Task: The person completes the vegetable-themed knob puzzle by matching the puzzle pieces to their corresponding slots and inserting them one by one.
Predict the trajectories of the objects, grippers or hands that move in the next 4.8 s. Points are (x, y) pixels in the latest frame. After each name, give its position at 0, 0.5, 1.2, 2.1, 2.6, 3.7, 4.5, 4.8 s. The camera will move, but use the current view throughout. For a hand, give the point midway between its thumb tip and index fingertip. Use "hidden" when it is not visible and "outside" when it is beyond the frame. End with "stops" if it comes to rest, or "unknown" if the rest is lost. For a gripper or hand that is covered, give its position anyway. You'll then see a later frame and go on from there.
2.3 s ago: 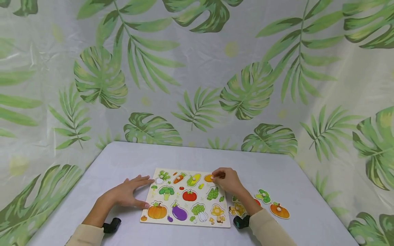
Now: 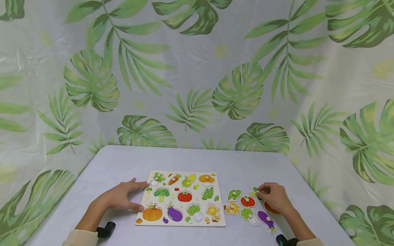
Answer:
green broccoli puzzle piece: (257, 193) (256, 192) (249, 186) (232, 181) (220, 181) (197, 179) (180, 181) (173, 183)
right hand: (258, 192) (257, 191) (252, 186) (235, 181) (224, 179) (201, 178) (183, 180) (177, 183)

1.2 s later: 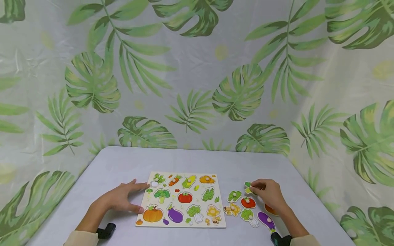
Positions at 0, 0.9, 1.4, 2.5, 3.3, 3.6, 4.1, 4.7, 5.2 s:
green broccoli puzzle piece: (249, 187) (233, 182) (221, 182) (198, 180) (180, 182) (174, 184) (163, 193) stops
right hand: (252, 187) (236, 182) (224, 180) (202, 179) (184, 181) (177, 184) (168, 190) (164, 192) (163, 193)

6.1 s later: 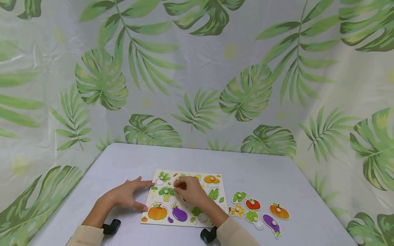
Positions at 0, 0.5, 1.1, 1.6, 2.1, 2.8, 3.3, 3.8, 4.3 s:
right hand: (177, 187) (188, 186) (207, 184) (224, 184) (239, 186) (249, 195) (251, 201) (254, 203) (254, 201)

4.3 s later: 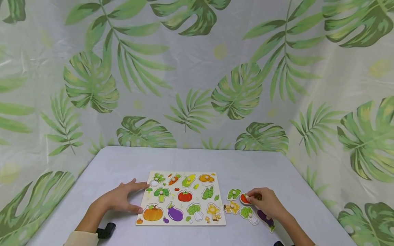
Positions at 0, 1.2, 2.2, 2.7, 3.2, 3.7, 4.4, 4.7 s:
red tomato puzzle piece: (246, 199) (237, 190) (219, 188) (204, 187) (191, 192) (185, 193) stops
right hand: (248, 197) (240, 189) (221, 186) (207, 186) (195, 190) (189, 191) (187, 194) (187, 195)

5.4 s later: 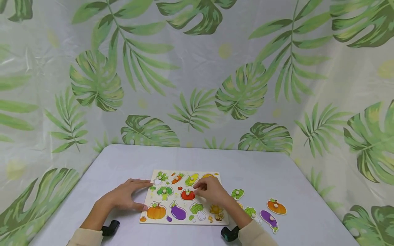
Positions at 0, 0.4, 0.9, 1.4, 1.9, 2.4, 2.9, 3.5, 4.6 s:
green pea pod puzzle piece: (237, 194) (237, 194) (237, 194) (237, 194) (237, 194) (237, 195) (236, 193) (235, 187) (227, 185)
right hand: (196, 190) (206, 188) (220, 184) (233, 187) (236, 192) (238, 193) (239, 191) (239, 187) (229, 185)

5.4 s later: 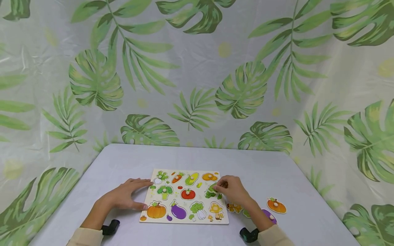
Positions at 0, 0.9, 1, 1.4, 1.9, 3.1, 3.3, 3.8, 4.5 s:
right hand: (218, 187) (213, 190) (213, 191) (212, 190) (212, 190) (227, 191) (231, 192) (239, 193) (249, 196)

